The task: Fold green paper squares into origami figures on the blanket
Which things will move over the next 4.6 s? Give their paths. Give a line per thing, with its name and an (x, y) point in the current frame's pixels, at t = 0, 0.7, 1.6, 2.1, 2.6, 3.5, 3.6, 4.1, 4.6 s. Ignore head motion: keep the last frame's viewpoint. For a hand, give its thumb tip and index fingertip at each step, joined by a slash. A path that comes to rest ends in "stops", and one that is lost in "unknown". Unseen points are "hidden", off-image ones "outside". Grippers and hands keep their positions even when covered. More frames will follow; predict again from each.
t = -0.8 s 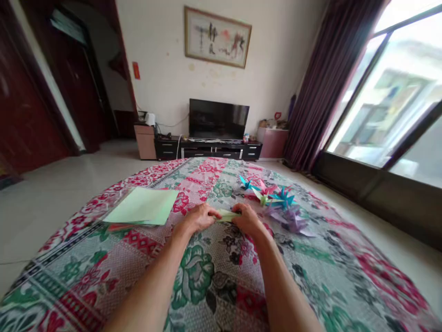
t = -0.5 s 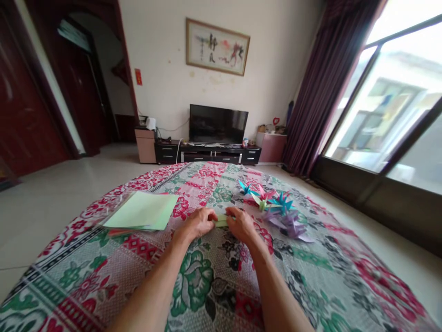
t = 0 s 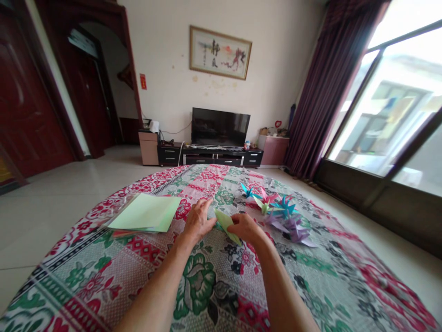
light green folded origami paper: (227, 226) (226, 219) (221, 225) (222, 225) (222, 223) stops
left hand: (213, 216)/(213, 199) (216, 219)/(224, 215) (215, 221)/(221, 224) (217, 225)/(220, 226) (218, 225)/(220, 225) (210, 218)/(215, 218) (211, 221)/(215, 221) (213, 220)/(212, 228) (213, 220)/(212, 227)
right hand: (230, 230)/(227, 229) (236, 206)/(236, 203) (229, 222)/(220, 221) (229, 228)/(223, 226) (227, 223)/(221, 225) stops

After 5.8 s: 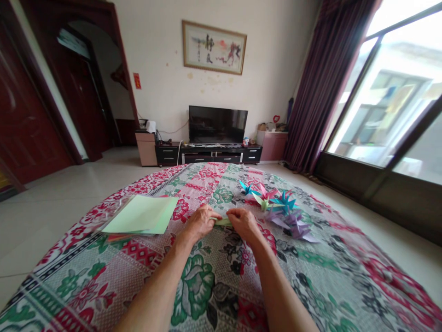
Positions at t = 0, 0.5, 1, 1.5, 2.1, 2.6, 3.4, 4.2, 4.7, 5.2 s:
left hand: (213, 220)/(221, 220) (214, 220)/(221, 220) (213, 220)/(222, 220) (213, 220)/(222, 220) (213, 220)/(222, 220) (213, 220)/(222, 220) (214, 220)/(222, 220) (213, 220)/(222, 220) (213, 220)/(221, 220) (212, 220)/(219, 210)
right hand: (231, 215)/(226, 216) (234, 219)/(235, 229) (233, 220)/(238, 228) (233, 219)/(238, 228) (231, 219)/(236, 228) (232, 220)/(237, 228) (231, 221)/(236, 230) (229, 222)/(230, 225) (230, 223)/(224, 223) (220, 220)/(223, 225)

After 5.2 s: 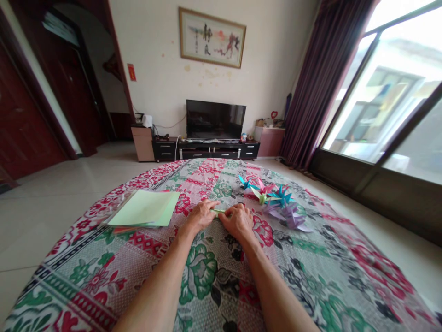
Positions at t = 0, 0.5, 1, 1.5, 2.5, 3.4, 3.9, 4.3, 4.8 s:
light green folded origami paper: (220, 213) (221, 214) (221, 214) (220, 214) (221, 213) (221, 195) (220, 206) (223, 205) (221, 201)
left hand: (213, 213)/(220, 203) (213, 213)/(219, 202) (212, 213)/(219, 203) (212, 213)/(218, 202) (212, 214)/(219, 207) (216, 198)/(217, 204) (219, 199)/(222, 203) stops
right hand: (221, 213)/(224, 217) (228, 216)/(226, 215) (233, 217)/(226, 215) (228, 214)/(227, 214) (228, 215)/(226, 211) (223, 198)/(223, 197) (224, 200)/(224, 196) (224, 200)/(223, 199) (219, 201)/(217, 196)

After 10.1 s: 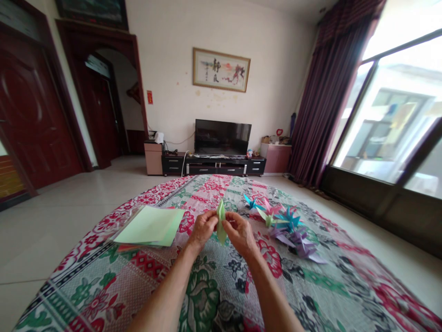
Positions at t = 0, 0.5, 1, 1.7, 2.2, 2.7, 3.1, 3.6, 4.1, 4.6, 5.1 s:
left hand: (219, 217)/(225, 215) (220, 217)/(225, 217) (221, 217)/(226, 215) (222, 222)/(227, 216) (224, 222)/(230, 218) (223, 223)/(230, 221) (223, 222)/(231, 218) (222, 224)/(231, 219) (223, 226)/(232, 221) (225, 229)/(233, 222) (227, 231)/(233, 222)

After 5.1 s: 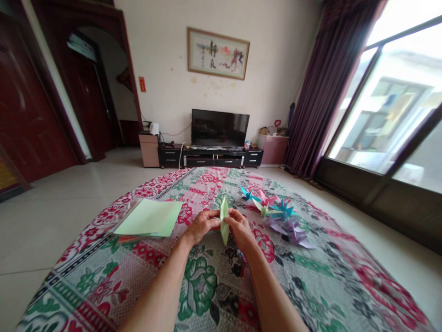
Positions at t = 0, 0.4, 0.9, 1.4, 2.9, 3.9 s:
left hand: (224, 222)/(230, 213) (225, 222)/(231, 212) (223, 220)/(231, 212) (221, 214)/(228, 212) (226, 213)/(229, 209) (225, 216)/(225, 215)

